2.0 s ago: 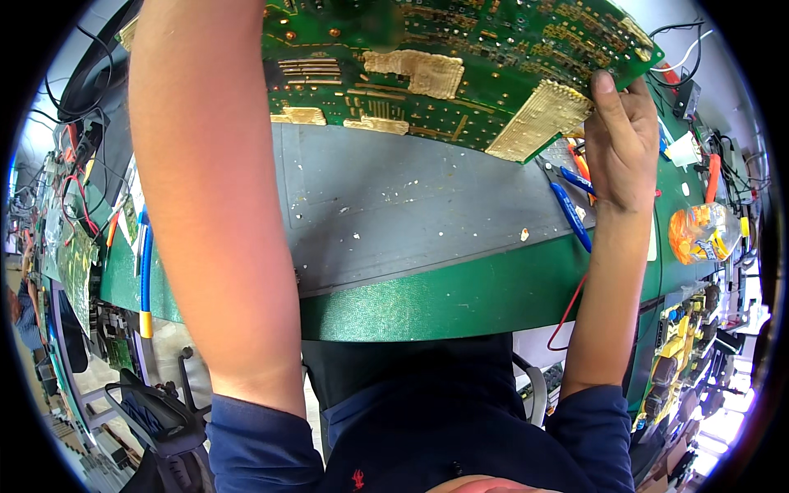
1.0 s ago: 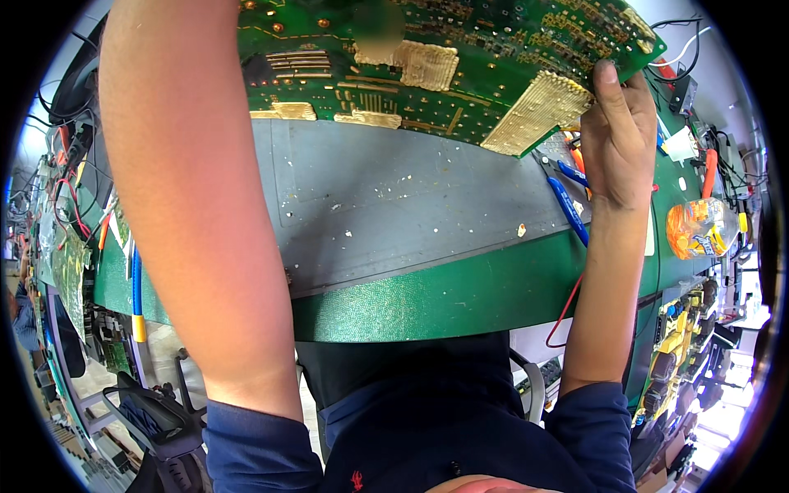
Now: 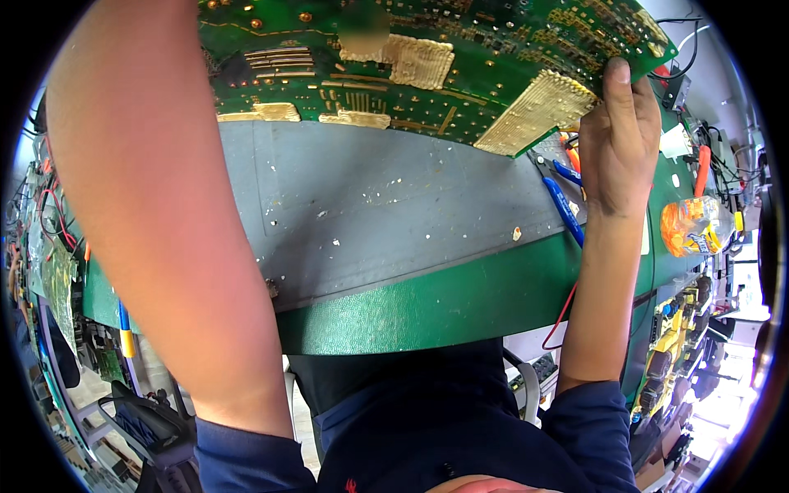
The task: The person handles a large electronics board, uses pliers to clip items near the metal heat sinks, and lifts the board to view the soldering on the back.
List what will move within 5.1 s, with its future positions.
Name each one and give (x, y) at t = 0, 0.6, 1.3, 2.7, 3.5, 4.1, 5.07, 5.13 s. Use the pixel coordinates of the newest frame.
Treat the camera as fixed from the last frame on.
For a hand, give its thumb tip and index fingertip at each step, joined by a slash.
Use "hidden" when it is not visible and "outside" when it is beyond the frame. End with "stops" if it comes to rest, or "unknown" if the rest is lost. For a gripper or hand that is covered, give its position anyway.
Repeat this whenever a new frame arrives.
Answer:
right hand: (623, 67)/(597, 37) (624, 63)/(601, 31) (625, 63)/(597, 32) (619, 60)/(591, 33) (617, 58)/(586, 48) (614, 56)/(581, 36) (607, 52)/(571, 40) (608, 49)/(572, 41)

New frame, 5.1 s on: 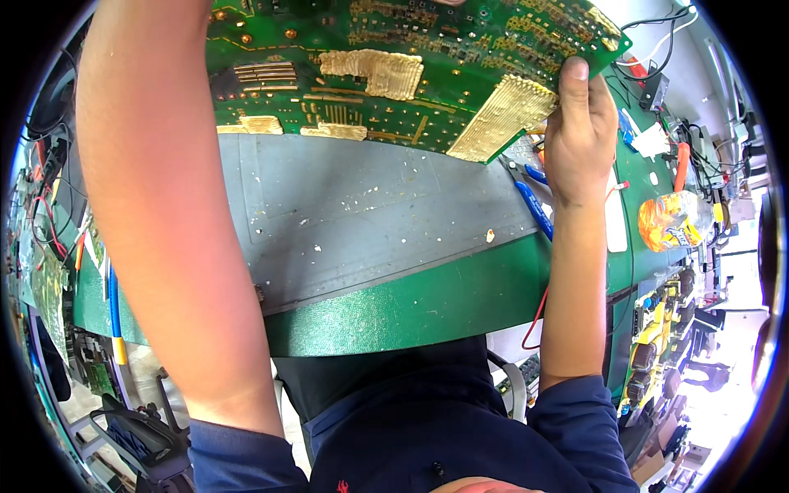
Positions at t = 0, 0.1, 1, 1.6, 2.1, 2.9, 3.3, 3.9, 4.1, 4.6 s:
large green circuit board: (360, 52) (361, 50) (369, 46) stops
left hand: (488, 16)/outside (473, 30)/outside (425, 8)/outside outside outside (434, 37)/outside (412, 20)/outside (397, 9)/outside stops
right hand: (573, 58)/(540, 48) (574, 55)/(541, 49) (546, 49)/(530, 25) (540, 52)/(531, 24) (540, 55)/(534, 23) (554, 54)/(544, 20) (551, 52)/(543, 21) (561, 68)/(546, 24) (548, 67)/(541, 24) (546, 69)/(540, 24)

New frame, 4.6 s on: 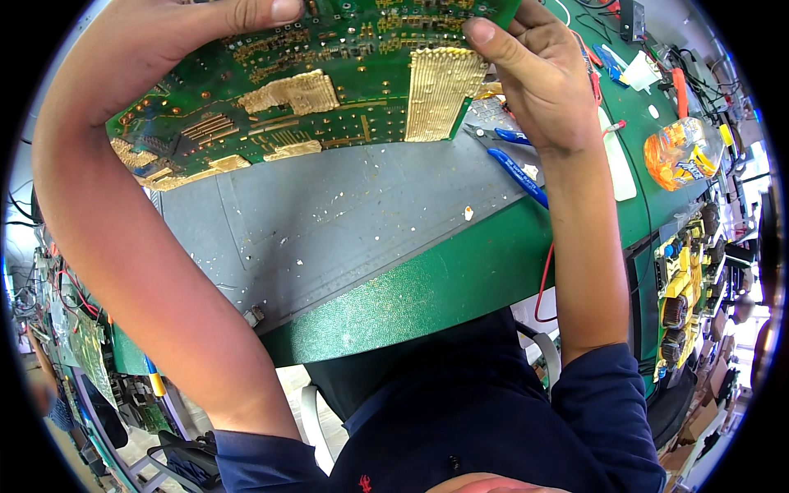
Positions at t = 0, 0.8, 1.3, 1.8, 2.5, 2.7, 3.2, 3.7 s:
large green circuit board: (284, 71) (284, 71) (287, 72) (288, 69) (287, 66) (288, 67) (273, 70) (262, 107)
left hand: (285, 31)/(244, 2) (286, 32)/outside (282, 27)/outside (286, 25)/outside (283, 19)/outside (286, 14)/outside (286, 61)/outside (322, 92)/(238, 16)
right hand: (462, 23)/outside (463, 29)/outside (466, 26)/outside (463, 21)/outside (462, 19)/outside (457, 21)/outside (435, 42)/outside (451, 75)/(460, 9)

